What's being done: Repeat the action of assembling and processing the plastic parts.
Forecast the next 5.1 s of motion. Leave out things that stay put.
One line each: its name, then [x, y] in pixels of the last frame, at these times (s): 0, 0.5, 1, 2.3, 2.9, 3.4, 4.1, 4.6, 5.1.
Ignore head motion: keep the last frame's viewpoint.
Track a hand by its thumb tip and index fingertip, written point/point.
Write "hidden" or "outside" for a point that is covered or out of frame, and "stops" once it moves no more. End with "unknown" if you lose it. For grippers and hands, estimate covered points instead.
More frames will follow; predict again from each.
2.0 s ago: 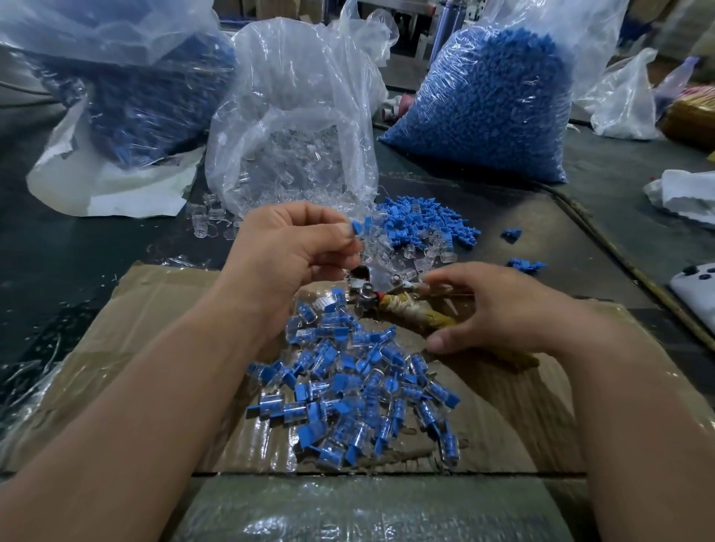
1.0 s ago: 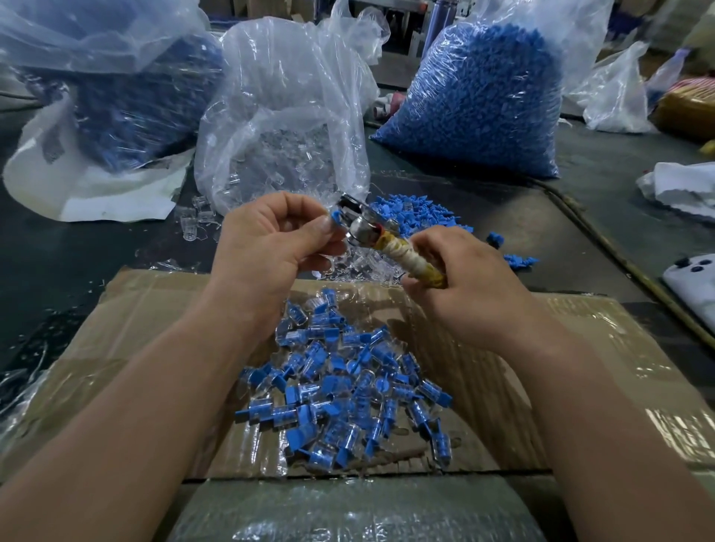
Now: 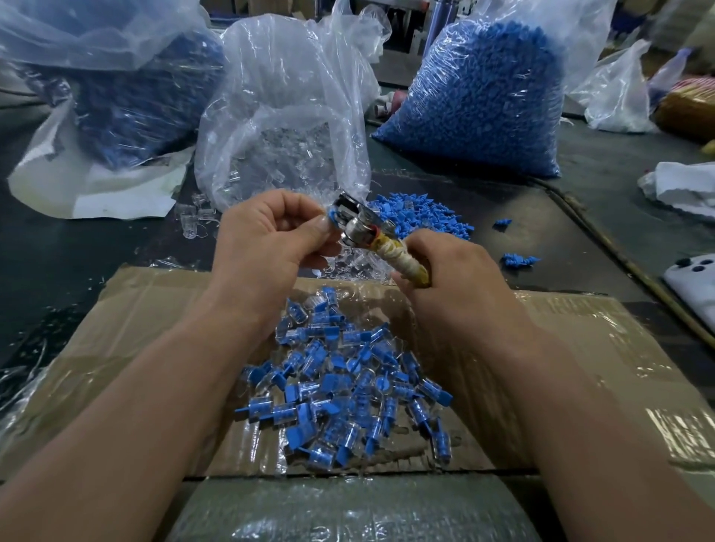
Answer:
pliers with yellow taped handle: [385, 245] [387, 290] [387, 293] [392, 309] stops
assembled blue and clear plastic part: [333, 216] [342, 277] hidden hidden hidden hidden hidden hidden hidden
clear plastic housing: hidden hidden hidden hidden [326, 246] [330, 233] [361, 250] [364, 251] [367, 238]
small blue plastic plug: hidden hidden hidden hidden hidden [396, 228] [371, 247] [375, 256] [377, 239]
left hand: [327, 224]/[329, 217] [366, 256]/[364, 273] [296, 258]/[344, 242] [306, 259]/[324, 239] [330, 240]/[330, 233] [335, 243]/[335, 214] [373, 266]/[380, 237] [378, 269]/[385, 245] [379, 257]/[380, 231]
right hand: [391, 275]/[395, 264] [379, 323]/[392, 285] [380, 340]/[385, 268] [415, 225]/[409, 202] [396, 235]/[365, 234] [397, 232]/[388, 217] [373, 249]/[366, 234] [374, 256]/[367, 229] [369, 246]/[369, 216]

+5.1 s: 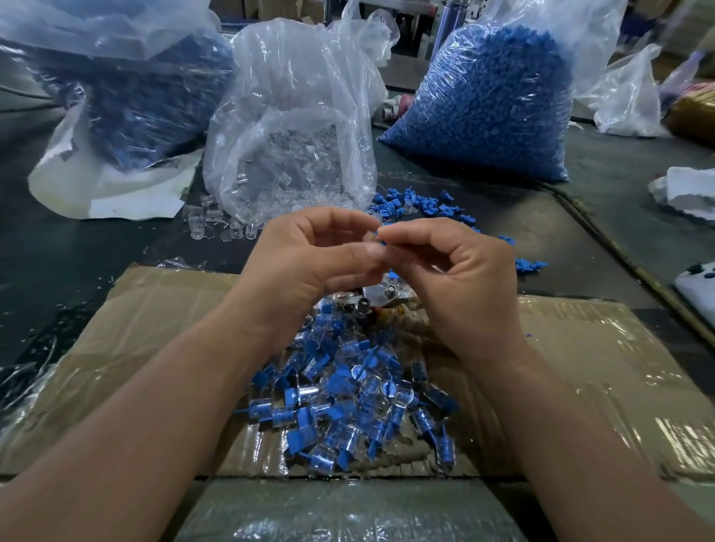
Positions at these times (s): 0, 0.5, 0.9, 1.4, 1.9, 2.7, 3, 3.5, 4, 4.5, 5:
pliers with yellow taped handle: [400, 308] [400, 308] [400, 308] [400, 308] [400, 308] [403, 317] [402, 315] [431, 238] [408, 251] [403, 252] [399, 266]
clear plastic housing: [372, 240] [372, 246] [375, 245] [369, 257] [373, 262] [343, 229] [348, 231] [349, 232] [356, 228] [353, 226] [340, 224]
small blue plastic plug: [382, 241] [384, 246] [387, 245] [379, 257] [382, 261] [341, 219] [345, 222] [348, 224] [355, 221] [352, 220] [340, 216]
left hand: [384, 259]/[385, 233] [373, 249]/[384, 245] [376, 251]/[386, 242] [373, 264]/[376, 260] [378, 274]/[378, 267] [338, 229]/[337, 221] [342, 232]/[340, 224] [342, 229]/[344, 229] [349, 225]/[353, 223] [343, 226]/[351, 225] [333, 218]/[335, 214]
right hand: [374, 248]/[375, 218] [367, 254]/[375, 219] [367, 253]/[378, 217] [361, 270]/[367, 222] [365, 269]/[370, 231] [414, 363]/[409, 290] [416, 333]/[410, 308] [434, 261]/[445, 254] [404, 273]/[411, 266] [399, 275]/[409, 271] [400, 287]/[402, 271]

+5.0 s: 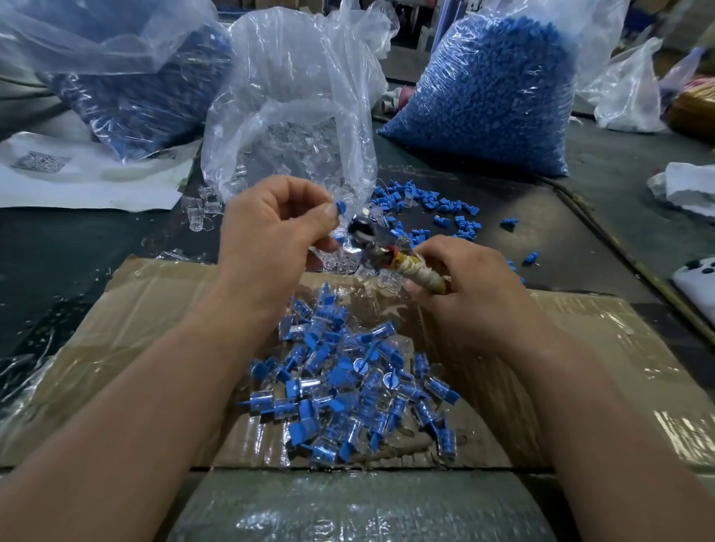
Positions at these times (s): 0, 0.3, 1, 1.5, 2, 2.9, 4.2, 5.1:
pliers with yellow taped handle: [400, 259] [395, 293] [404, 306] stops
clear plastic housing: [341, 216] [360, 280] hidden hidden hidden hidden hidden hidden
small blue plastic plug: [341, 208] [360, 272] hidden hidden hidden hidden hidden hidden
clear plastic housing: hidden hidden hidden hidden [333, 261] [358, 241] [379, 250] [374, 249]
small blue plastic plug: hidden hidden hidden hidden hidden [407, 232] [386, 246] [385, 246]
left hand: [334, 209]/[336, 205] [370, 261]/[364, 267] [324, 262]/[329, 259] [338, 265]/[344, 245] [336, 252]/[341, 256] [355, 248]/[365, 222] [383, 252]/[389, 244] [365, 248]/[381, 246]
right hand: [400, 280]/[402, 265] [384, 320]/[394, 275] [390, 286]/[407, 279] [393, 260]/[374, 240] [403, 250]/[394, 242] [407, 227]/[389, 209] [373, 246]/[391, 255] [372, 258]/[379, 213]

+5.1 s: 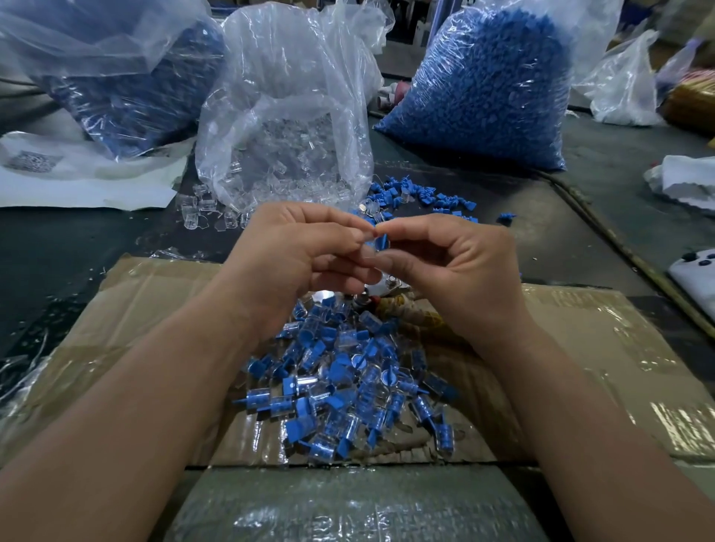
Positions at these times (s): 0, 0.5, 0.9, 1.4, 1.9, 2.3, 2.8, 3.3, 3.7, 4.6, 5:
pliers with yellow taped handle: [400, 304] [400, 304] [400, 304] [400, 304] [401, 304] [410, 250] [405, 244] [403, 246] [399, 246] [396, 288] [393, 298]
clear plastic housing: [370, 245] [373, 247] [369, 253] [353, 235] [349, 227] [344, 219] [353, 223] [350, 227] [347, 227] [356, 292] hidden
small blue plastic plug: [381, 241] [382, 247] [377, 253] [356, 227] [349, 219] [343, 211] [352, 216] [350, 220] [347, 221] [360, 297] hidden
left hand: [361, 244]/[376, 242] [375, 256]/[381, 250] [372, 261]/[375, 253] [352, 234]/[351, 229] [346, 226]/[344, 221] [337, 217]/[341, 212] [347, 220]/[352, 216] [346, 223]/[351, 220] [341, 223]/[347, 220] [375, 269]/[363, 274] [305, 241]/[310, 225]
right hand: [368, 254]/[374, 208] [373, 253]/[377, 216] [365, 259]/[367, 228] [411, 298]/[405, 260] [410, 334]/[395, 287] [420, 266]/[417, 259] [403, 264]/[406, 256] [400, 264]/[405, 259] [404, 262]/[406, 261] [378, 313]/[392, 272] [379, 326]/[376, 253]

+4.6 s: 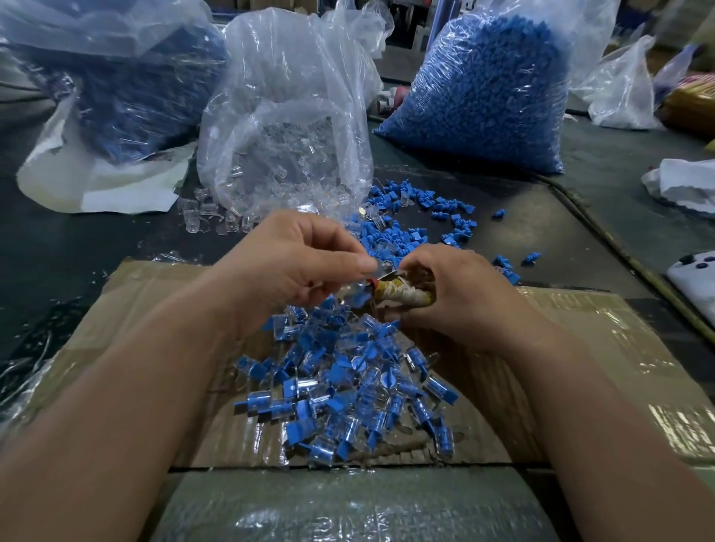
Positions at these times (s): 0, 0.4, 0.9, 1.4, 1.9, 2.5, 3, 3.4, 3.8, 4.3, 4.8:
pliers with yellow taped handle: [395, 291] [394, 301] [400, 309] stops
clear plastic housing: hidden hidden [310, 222] [336, 231] [340, 232] [341, 233] [342, 233] [346, 234] [348, 234] [356, 238] [360, 247]
small blue plastic plug: hidden hidden hidden hidden hidden hidden hidden hidden [422, 238] [382, 241] [366, 245]
left hand: [375, 272]/[363, 277] [306, 245]/[311, 228] [312, 215]/[314, 222] [352, 245]/[348, 218] [338, 238]/[342, 220] [340, 239]/[345, 222] [342, 241]/[346, 224] [344, 242]/[349, 225] [346, 242]/[357, 224] [357, 249]/[363, 232] [372, 255]/[370, 240]
right hand: [378, 315]/[392, 275] [379, 328]/[376, 256] [428, 230]/[422, 231] [394, 259]/[390, 262] [406, 262]/[369, 238] [407, 249]/[393, 242] [403, 263]/[391, 249] [401, 258]/[389, 263] [422, 216]/[419, 226] [377, 247]/[375, 227] [352, 251]/[363, 246]

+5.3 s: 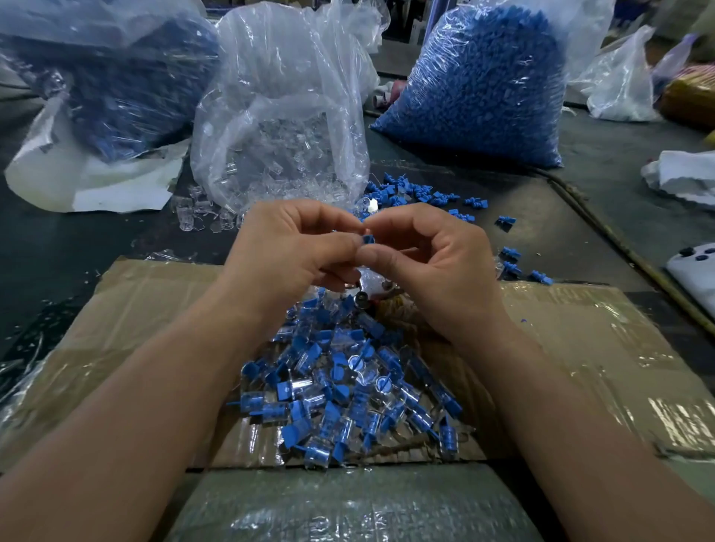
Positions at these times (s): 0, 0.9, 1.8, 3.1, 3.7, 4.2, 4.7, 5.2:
pliers with yellow taped handle: [389, 302] [389, 302] [389, 302] [396, 304] [401, 261] [392, 238] stops
clear plastic housing: [361, 239] [360, 242] [360, 242] [336, 218] [338, 220] [344, 219] [341, 219] [337, 220]
small blue plastic plug: [369, 238] [368, 241] [369, 241] [335, 210] [337, 212] [343, 212] [340, 212] [336, 213]
left hand: [366, 247]/[367, 239] [359, 255]/[363, 243] [365, 261]/[368, 238] [329, 219]/[329, 210] [333, 220]/[333, 211] [340, 221]/[340, 212] [338, 218]/[341, 210] [333, 218]/[335, 211]
right hand: [350, 248]/[360, 227] [371, 238]/[364, 216] [373, 240]/[367, 222] [427, 331]/[408, 282] [424, 271]/[420, 258] [395, 265]/[394, 247] [390, 263]/[394, 253] [393, 266]/[393, 255]

